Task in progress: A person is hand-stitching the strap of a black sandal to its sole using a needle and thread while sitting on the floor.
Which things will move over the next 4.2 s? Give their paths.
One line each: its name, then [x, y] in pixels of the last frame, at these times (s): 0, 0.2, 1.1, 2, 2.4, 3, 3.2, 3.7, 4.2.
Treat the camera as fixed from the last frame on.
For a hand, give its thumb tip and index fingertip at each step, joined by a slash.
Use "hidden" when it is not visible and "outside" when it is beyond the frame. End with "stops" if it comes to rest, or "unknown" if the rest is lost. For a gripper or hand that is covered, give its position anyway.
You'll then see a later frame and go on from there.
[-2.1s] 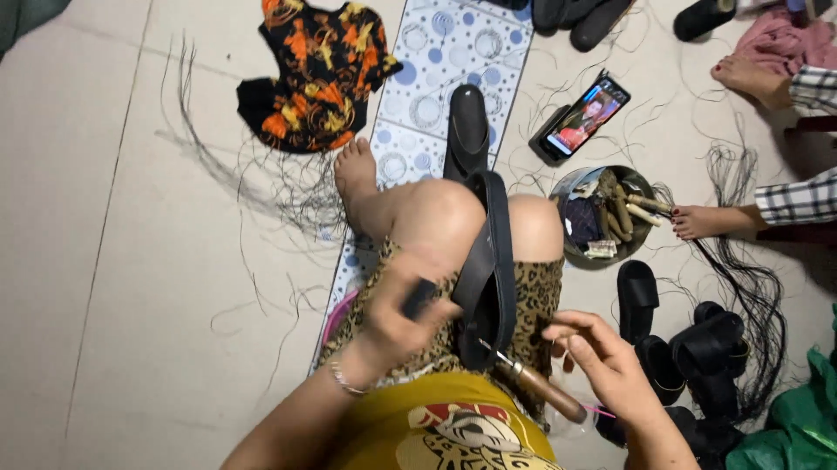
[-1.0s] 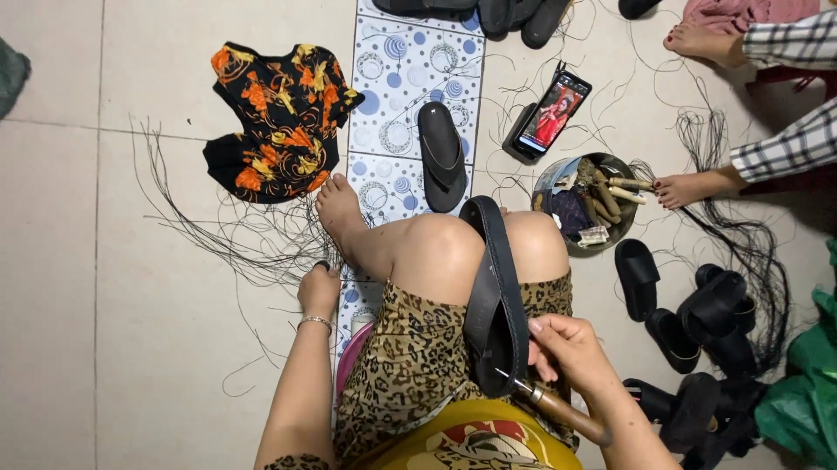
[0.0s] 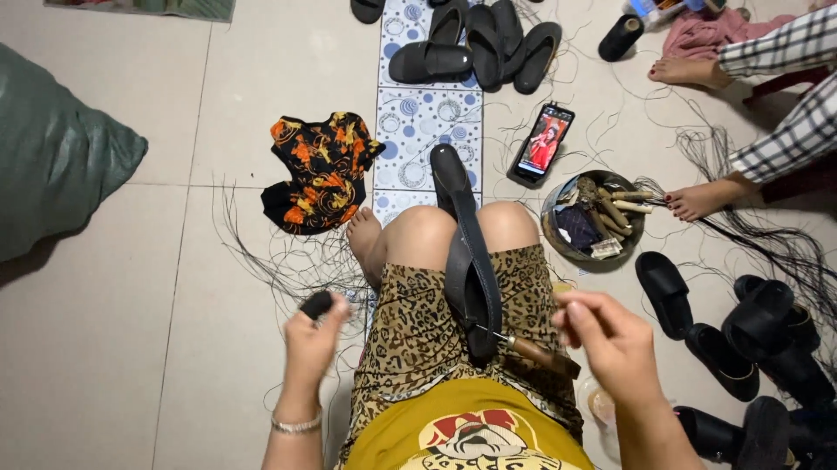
left hand: [347, 307]/[350, 306] [413, 318]/[411, 315] [355, 292]/[336, 302] [350, 324]/[350, 333] [353, 269]/[343, 271] [390, 339]/[391, 331] [394, 342]/[391, 341] [227, 291]/[226, 298] [422, 378]/[429, 320]
right hand: [567, 312]/[552, 299] [493, 365]/[478, 351] [440, 376]/[432, 374] [411, 351]/[406, 350] [427, 340]/[415, 333] [416, 355]/[400, 328] [404, 365]/[403, 362] [460, 327]/[455, 329] [436, 360]/[435, 360]

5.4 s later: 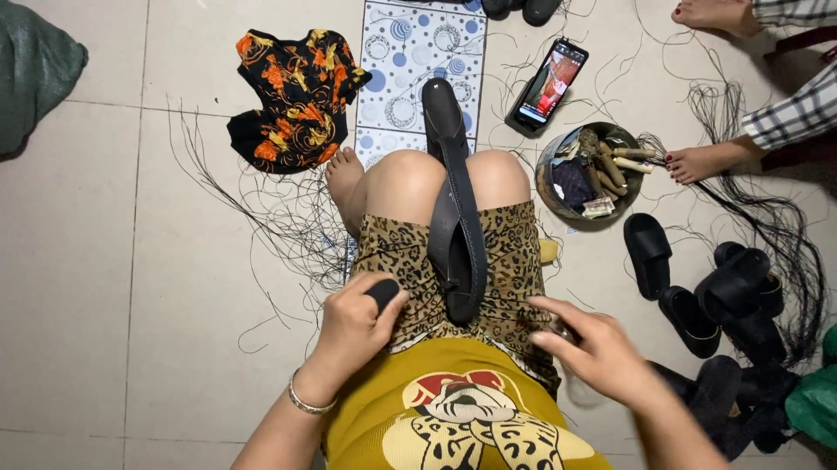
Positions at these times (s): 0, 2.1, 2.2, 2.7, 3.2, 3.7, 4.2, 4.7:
wooden-handled stitching awl: [560, 329] [500, 305] [496, 310] [458, 355] [434, 339] [590, 294] [684, 268] [746, 250]
length of black thread: [451, 295] [217, 354] [265, 336] [380, 371] [390, 325] [398, 285] [406, 251] [518, 218]
left hand: [404, 294]/[396, 305] outside [64, 297]/[61, 284] [448, 351]/[464, 341] [426, 270]/[397, 283] [430, 308]/[438, 305] [302, 231]/[303, 241] [244, 220]/[207, 249]
right hand: [541, 338]/[530, 312] [496, 277]/[484, 257] [517, 243]/[498, 229] [425, 377]/[415, 363] [396, 359]/[391, 327] [447, 328]/[449, 344] [576, 235]/[552, 257] [765, 229]/[783, 237]

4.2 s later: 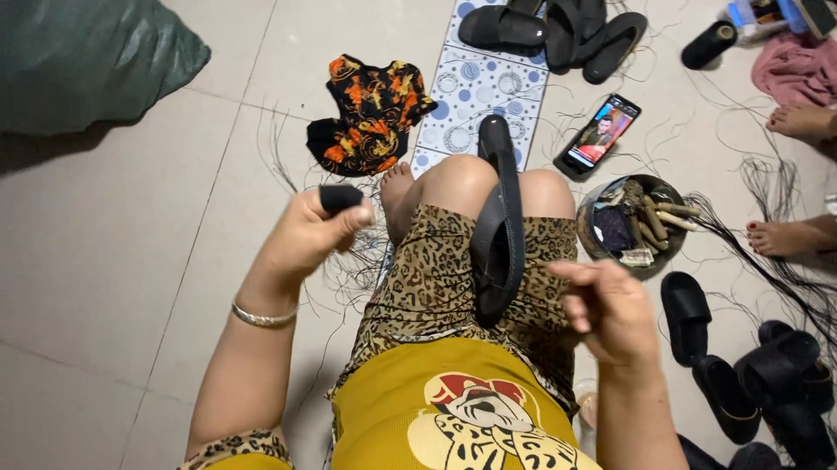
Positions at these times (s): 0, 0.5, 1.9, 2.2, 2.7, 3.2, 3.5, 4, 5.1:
wooden-handled stitching awl: [712, 334] [787, 335] [650, 311] [708, 328] [681, 316] [651, 303] [649, 306] [712, 301] [679, 309]
length of black thread: [451, 248] [553, 253] [486, 223] [467, 206] [444, 301] [453, 185] [448, 189] [520, 249] [492, 250]
left hand: [371, 210]/[368, 219] [322, 198]/[288, 215] [285, 178]/[260, 206] [280, 164]/[248, 198] [426, 263]/[383, 300] [135, 122]/[150, 157] [135, 124]/[155, 153] [328, 241]/[305, 253] [333, 212]/[324, 226]
right hand: [608, 263]/[583, 282] [809, 315]/[829, 326] [765, 263]/[734, 273] [754, 278]/[734, 267] [479, 298]/[463, 303] [766, 227]/[739, 237] [752, 232]/[728, 244] [771, 233]/[762, 237] [696, 263]/[679, 272]

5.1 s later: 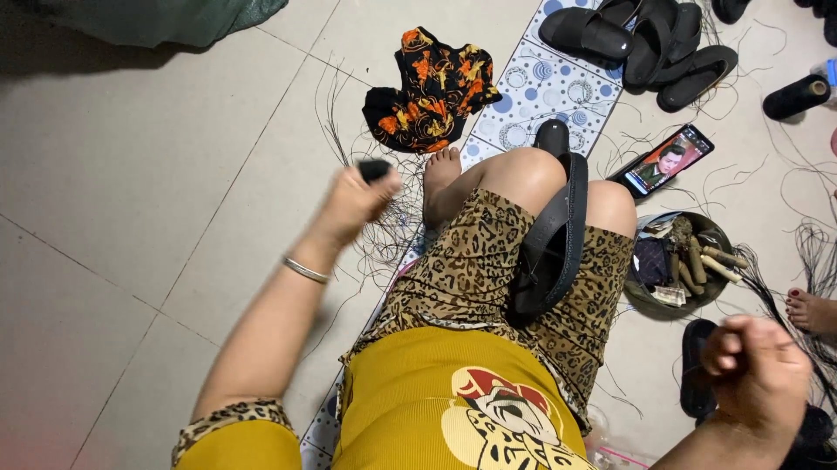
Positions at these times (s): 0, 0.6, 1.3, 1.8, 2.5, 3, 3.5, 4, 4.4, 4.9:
black thong sandal: [551, 243] [551, 243] [551, 243] [551, 243] [551, 243] [551, 243] [546, 286] [564, 268] stops
wooden-handled stitching awl: [726, 359] [715, 356] [681, 357] [654, 357] hidden hidden hidden [615, 371] [591, 376] [592, 373]
length of black thread: [549, 255] [525, 231] [537, 302] [412, 275] [424, 264] [244, 268] [339, 230] [356, 207] stops
left hand: [398, 179]/[385, 192] [338, 148]/[324, 163] [455, 284]/[437, 295] [218, 152]/[228, 179] [352, 208]/[358, 220] [73, 204]/[76, 224] [480, 271]/[467, 227] [545, 380]/[573, 297] [545, 383]/[571, 302] [546, 383]/[572, 305]
right hand: [757, 316]/[734, 322] [736, 317]/[721, 316] [636, 316]/[637, 269] [642, 354]/[624, 358] [612, 313]/[613, 293] [603, 314]/[611, 292] [529, 375]/[562, 309] [607, 379]/[599, 340] [600, 398]/[574, 356] [605, 397]/[579, 354]

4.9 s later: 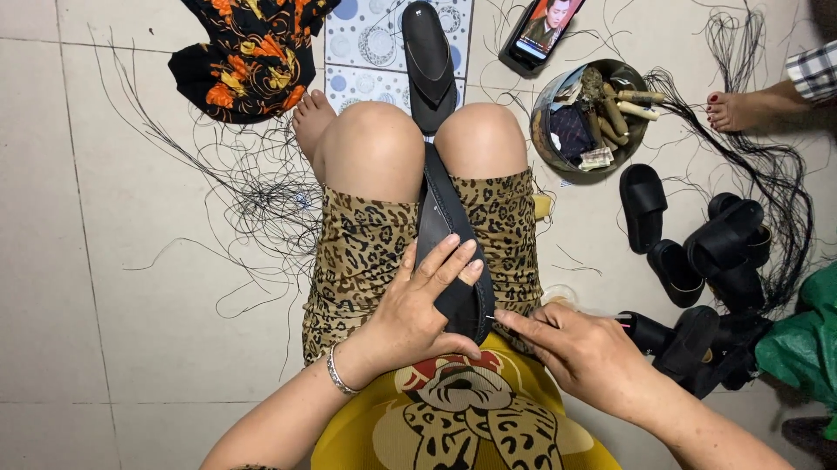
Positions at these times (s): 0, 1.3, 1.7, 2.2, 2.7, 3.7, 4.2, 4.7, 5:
wooden-handled stitching awl: [521, 329] [501, 329] [502, 330] [529, 327] [520, 332] [524, 342] [523, 337] [521, 332] [520, 329]
length of black thread: [194, 244] [465, 323] [476, 326] [488, 328] [501, 331] [502, 336] [481, 326] [459, 315] [376, 312]
left hand: [478, 357]/[479, 265] [458, 369]/[457, 362] [456, 340]/[476, 324] [468, 332]/[458, 339] [465, 314]/[471, 273] [462, 310]/[466, 281] [448, 336]/[463, 307] [373, 313]/[394, 329] [239, 236]/[263, 266]
right hand: [539, 347]/[502, 316] [500, 343]/[505, 323] [506, 340]/[492, 297] [541, 337]/[528, 331] [527, 330]/[531, 343] [515, 341]/[524, 357] [533, 305]/[535, 303] [639, 270]/[646, 267] [528, 355]/[518, 356]

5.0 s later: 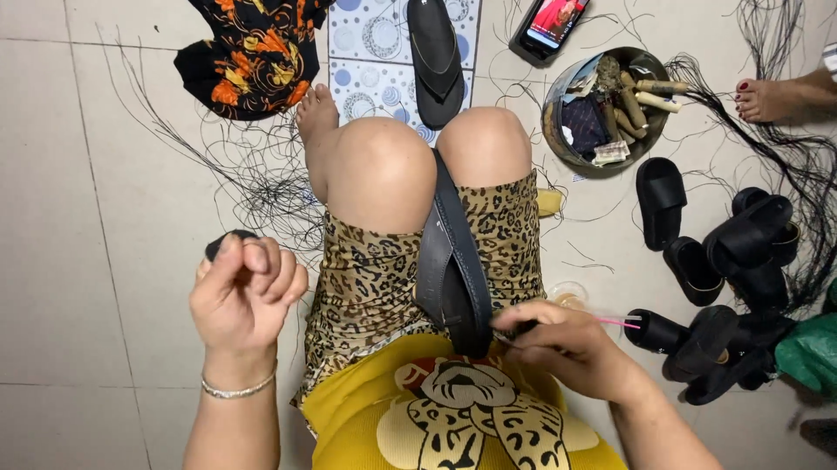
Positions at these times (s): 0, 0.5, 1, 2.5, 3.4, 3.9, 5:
wooden-handled stitching awl: [521, 330] [543, 316] [521, 332] [537, 339] hidden hidden [598, 267]
length of black thread: [379, 303] [378, 301] [377, 299] hidden hidden [459, 313] [364, 285]
left hand: [236, 240]/[262, 271] [483, 339]/[484, 295] [283, 258]/[266, 225] [470, 334]/[479, 310] [459, 336]/[476, 312] [368, 314]/[397, 302] [225, 255]/[236, 266]
right hand: [529, 356]/[517, 358] [539, 310]/[531, 303] [540, 339]/[509, 311] [579, 356]/[545, 312] [523, 312]/[524, 307] [670, 259]/[672, 244] [591, 292]/[576, 234]

